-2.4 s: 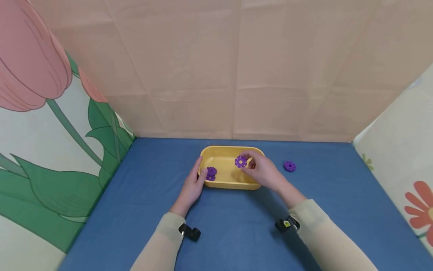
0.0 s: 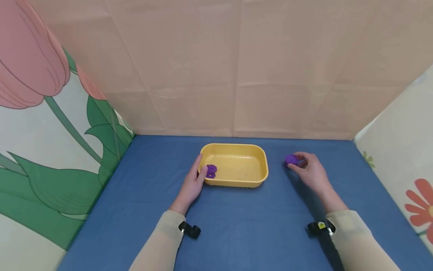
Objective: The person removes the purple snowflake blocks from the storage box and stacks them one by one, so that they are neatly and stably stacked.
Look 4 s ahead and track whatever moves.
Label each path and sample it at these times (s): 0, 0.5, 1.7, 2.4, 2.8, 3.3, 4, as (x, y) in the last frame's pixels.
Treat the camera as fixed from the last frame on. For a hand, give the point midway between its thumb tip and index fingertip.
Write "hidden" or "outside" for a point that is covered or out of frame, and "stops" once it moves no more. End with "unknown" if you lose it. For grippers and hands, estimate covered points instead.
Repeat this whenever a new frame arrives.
right hand: (299, 160) (302, 160) (299, 163) (300, 162) (298, 159) (280, 159) (241, 167)

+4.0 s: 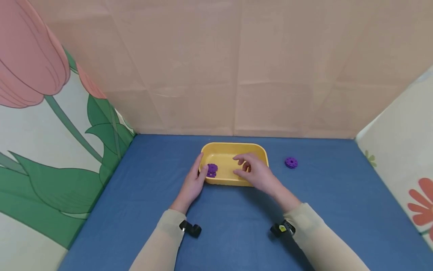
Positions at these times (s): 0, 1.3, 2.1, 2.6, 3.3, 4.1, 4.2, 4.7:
right hand: (242, 166) (222, 168) (219, 171) stops

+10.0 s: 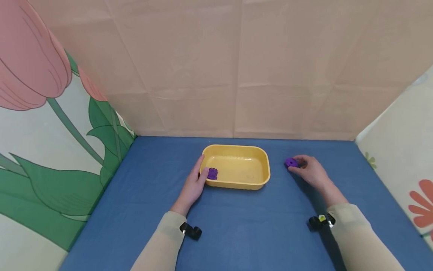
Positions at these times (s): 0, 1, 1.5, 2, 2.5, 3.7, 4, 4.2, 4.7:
right hand: (299, 163) (300, 163) (300, 164) (301, 164) (269, 161) (222, 170) (219, 173) stops

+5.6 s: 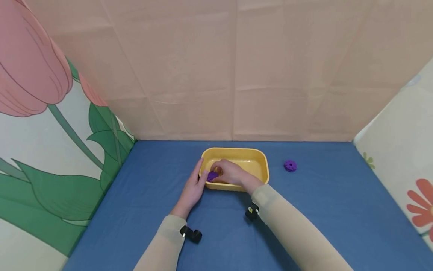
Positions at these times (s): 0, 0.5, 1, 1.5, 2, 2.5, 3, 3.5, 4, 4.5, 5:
purple snowflake block: (212, 176) (213, 176) (213, 175) (216, 171) (224, 164) (236, 162) (251, 162) (265, 159) (279, 158) (290, 158) (291, 162)
right hand: (219, 177) (221, 176) (220, 175) (222, 171) (230, 165) (243, 164) (259, 164) (273, 161) (287, 159) (298, 159) (299, 163)

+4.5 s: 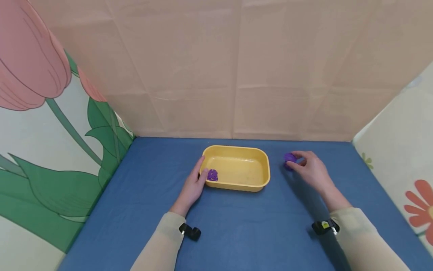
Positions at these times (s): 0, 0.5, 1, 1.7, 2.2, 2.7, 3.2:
right hand: (298, 159) (299, 162) (298, 163) (298, 164) (301, 158) (287, 151) (258, 158)

